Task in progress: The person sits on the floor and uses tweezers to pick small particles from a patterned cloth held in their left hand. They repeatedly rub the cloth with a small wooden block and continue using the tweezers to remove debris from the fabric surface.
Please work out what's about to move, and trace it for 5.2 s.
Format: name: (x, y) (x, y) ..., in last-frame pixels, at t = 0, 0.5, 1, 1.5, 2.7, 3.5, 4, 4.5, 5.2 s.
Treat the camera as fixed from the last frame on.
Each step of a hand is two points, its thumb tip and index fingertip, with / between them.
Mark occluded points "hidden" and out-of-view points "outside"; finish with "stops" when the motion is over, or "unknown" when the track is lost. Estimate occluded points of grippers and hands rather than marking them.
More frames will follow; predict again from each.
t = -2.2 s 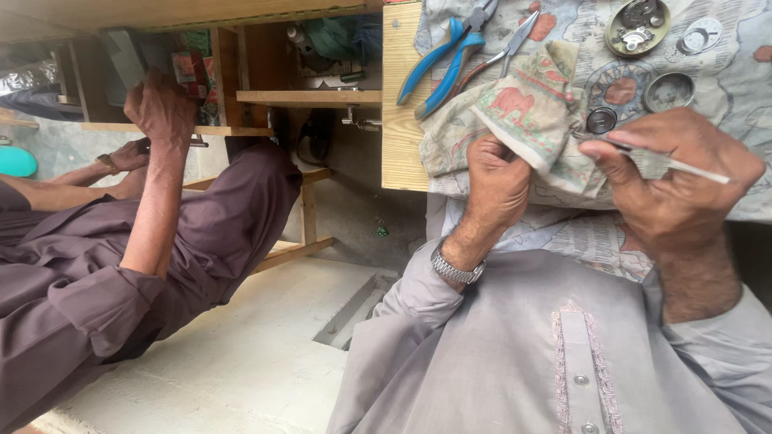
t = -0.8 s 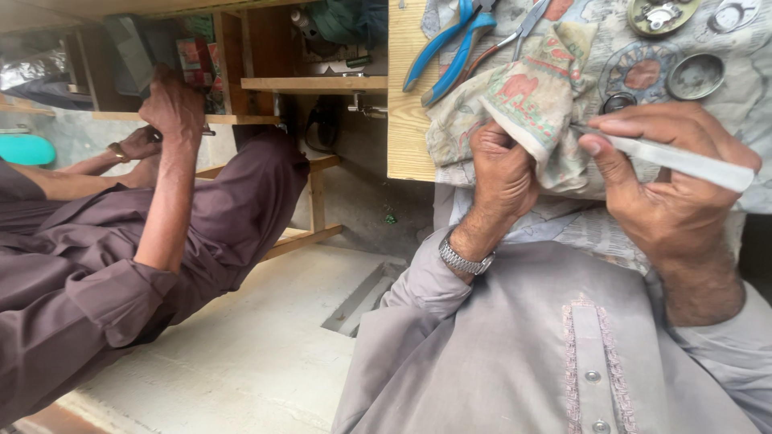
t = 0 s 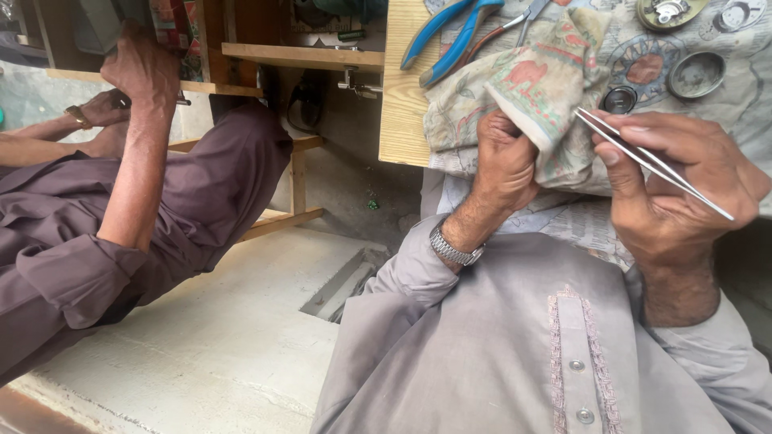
metal tweezers: (654, 164) (654, 152) (665, 155) (672, 154) (631, 178) (671, 129) (661, 149) (631, 160) (646, 152)
left hand: (556, 115)/(560, 104) (537, 112)/(555, 100) (564, 112)/(574, 105) (573, 114)/(581, 107) (551, 116)/(563, 116) (548, 109)/(553, 109) (553, 117)/(556, 110) (517, 111)/(539, 102) (559, 111)/(573, 113)
right hand: (600, 149)/(634, 140) (607, 140)/(633, 129) (612, 140)/(644, 129) (618, 140)/(652, 130) (590, 144)/(612, 145) (595, 132)/(630, 119) (607, 133)/(629, 122) (580, 137)/(605, 130) (603, 147)/(627, 132)

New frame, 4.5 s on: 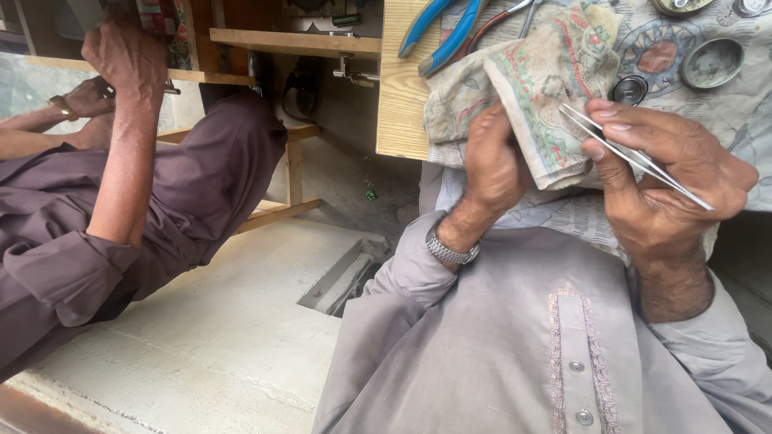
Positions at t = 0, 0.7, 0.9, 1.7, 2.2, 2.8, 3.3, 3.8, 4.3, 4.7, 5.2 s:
patterned cloth: (531, 87) (530, 82) (529, 82) (523, 80) (530, 73) (532, 79) (530, 79) (551, 92) (544, 91) (535, 99) (526, 92)
metal tweezers: (636, 157) (650, 148) (652, 150) outside outside outside outside outside outside (707, 96) (654, 162)
left hand: (517, 105)/(539, 95) (560, 104)/(574, 107) (559, 104)/(574, 104) (485, 81)/(492, 59) (489, 79)/(497, 60) (491, 83)/(498, 65) (491, 88)/(499, 72) (526, 94)/(560, 92) (509, 122)/(545, 101) (531, 147)/(550, 122) (541, 107)/(549, 106)
right hand: (582, 133)/(609, 126) (606, 142)/(630, 127) (609, 138)/(630, 123) outside outside (751, 125)/outside (757, 122)/outside (762, 124)/outside outside (668, 91)/(689, 92) (615, 149)/(647, 133)

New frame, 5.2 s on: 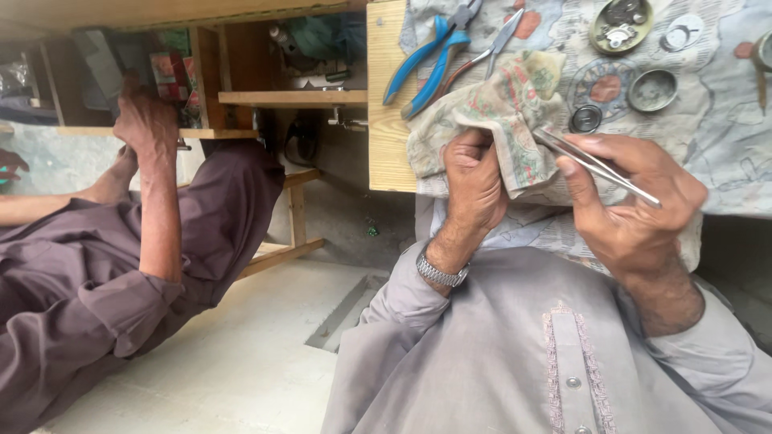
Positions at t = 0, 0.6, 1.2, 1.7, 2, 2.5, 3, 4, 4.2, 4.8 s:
patterned cloth: (492, 118) (488, 113) (492, 116) (490, 115) (492, 123) (492, 128) (498, 129) (506, 128) stops
metal tweezers: (598, 168) (551, 183) (543, 185) (583, 169) (592, 172) (636, 140) (617, 174) (599, 163) (605, 165) (599, 167)
left hand: (508, 130)/(515, 129) (496, 139)/(495, 127) (495, 139)/(492, 127) (492, 132)/(489, 116) (499, 133)/(504, 129) (499, 137)/(505, 131) (510, 143)/(518, 133) (472, 143)/(500, 136) (471, 142)/(500, 136) (477, 140)/(508, 135)
right hand: (564, 159)/(587, 143) (531, 167)/(555, 145) (522, 164)/(544, 148) (556, 158)/(588, 135) (549, 158)/(573, 144) (572, 147)/(599, 128) (560, 160)/(592, 142) (555, 155)/(579, 148) (557, 155)/(588, 146) (553, 160)/(580, 151)

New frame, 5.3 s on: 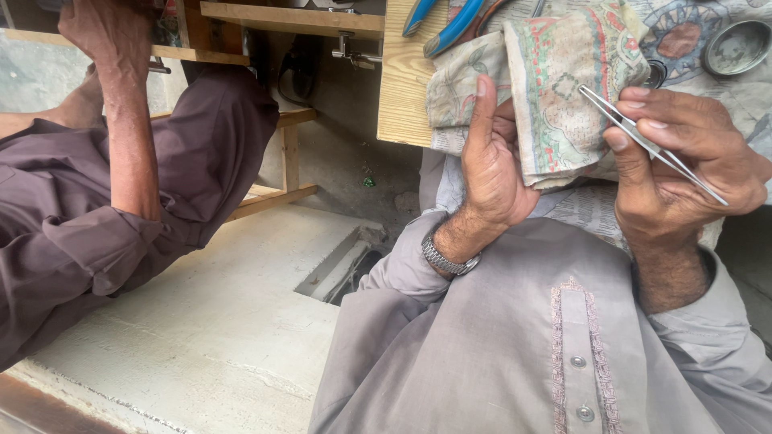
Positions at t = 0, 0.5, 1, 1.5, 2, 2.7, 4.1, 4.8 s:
patterned cloth: (545, 92) (544, 93) (502, 52) (512, 28) stops
metal tweezers: (653, 145) (653, 140) (746, 116) (769, 168) (754, 174) outside stops
left hand: (479, 87)/(556, 85) (510, 96)/(547, 89) (454, 38)/(468, 20) (640, 119)/(645, 61) (644, 130)/(656, 112) (630, 103)/(643, 83) (674, 186)/(704, 162) (689, 167)/(713, 143)
right hand: (606, 130)/(648, 125) (611, 127)/(649, 119) (715, 126)/(764, 117) (722, 142)/outside (713, 148)/(763, 144) outside (671, 194)/(697, 188) (711, 194)/(738, 179)

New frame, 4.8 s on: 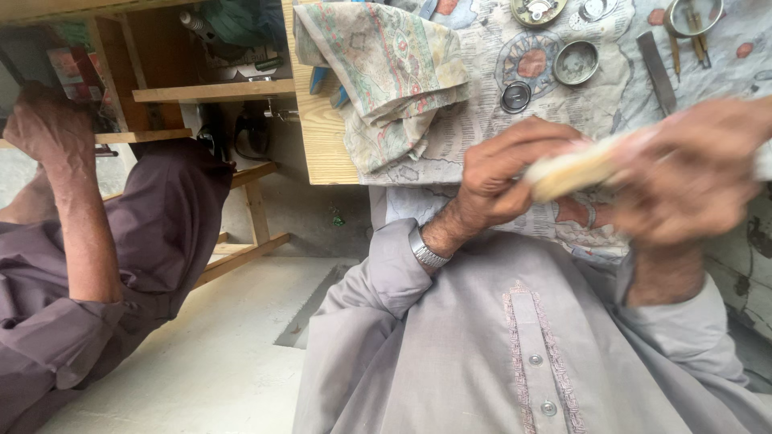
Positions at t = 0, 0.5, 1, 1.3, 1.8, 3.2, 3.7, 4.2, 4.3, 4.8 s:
patterned cloth: (386, 78) (386, 78) (386, 78) (386, 78) (386, 78) (386, 78) (386, 78) (386, 78) (386, 78) (405, 76)
metal tweezers: (659, 77) (659, 77) (659, 77) (659, 77) (659, 77) (659, 77) (659, 77) (659, 77) (659, 77) (718, 79)
wooden brush with white bristles: (645, 147) (650, 142) (680, 118) (614, 154) (610, 139) (713, 19) hidden hidden hidden hidden
left hand: (568, 162)/(578, 140) (569, 167)/(581, 150) (572, 147)/(572, 129) (585, 168)/(592, 125) (564, 133)/(574, 100) (557, 111)/(569, 92) unknown
right hand: (591, 181)/(607, 165) (623, 157)/(624, 143) (681, 119)/(695, 97) (556, 195)/(564, 186) (557, 178)/(557, 177) (684, 86)/(703, 66) (728, 85)/(752, 67) (703, 85)/(728, 67) (693, 94)/(722, 75) (700, 102)/(698, 90)

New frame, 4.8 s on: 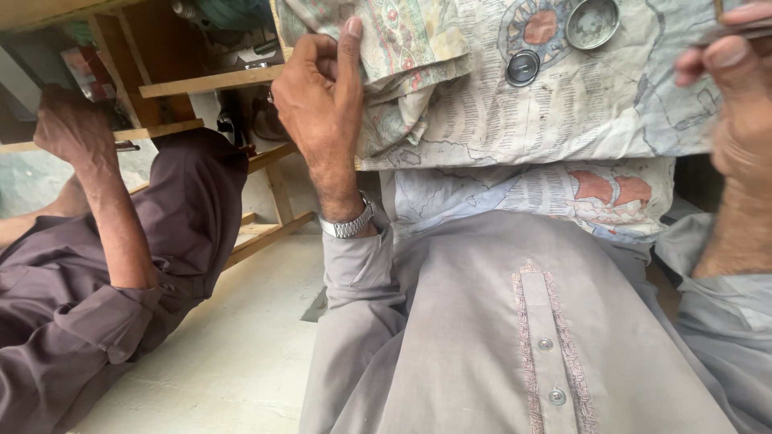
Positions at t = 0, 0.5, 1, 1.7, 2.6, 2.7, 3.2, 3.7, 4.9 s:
patterned cloth: (386, 60) (387, 60) (400, 80) (387, 76) (345, 92) (386, 78) (405, 81) (401, 78) (387, 76)
metal tweezers: (741, 31) (686, 18) (646, 55) (634, 56) (637, 58) (642, 57) (530, 140) (484, 134) (483, 114)
left hand: (351, 28)/(341, 61) (316, 35)/(310, 36) (373, 106)/(359, 76) (432, 99)/(416, 76) (409, 126)/(349, 74) (431, 105)/(401, 65) (437, 83)/(467, 78) (456, 111)/(462, 92) (444, 104)/(444, 93)
right hand: (722, 59)/(722, 43) (657, 45)/(666, 27) (637, 55)/(647, 37) (631, 59)/(645, 41) (626, 57)/(646, 39) (629, 56)/(648, 37) (526, 115)/(548, 105) (496, 106)/(528, 100) (443, 109)/(467, 91)

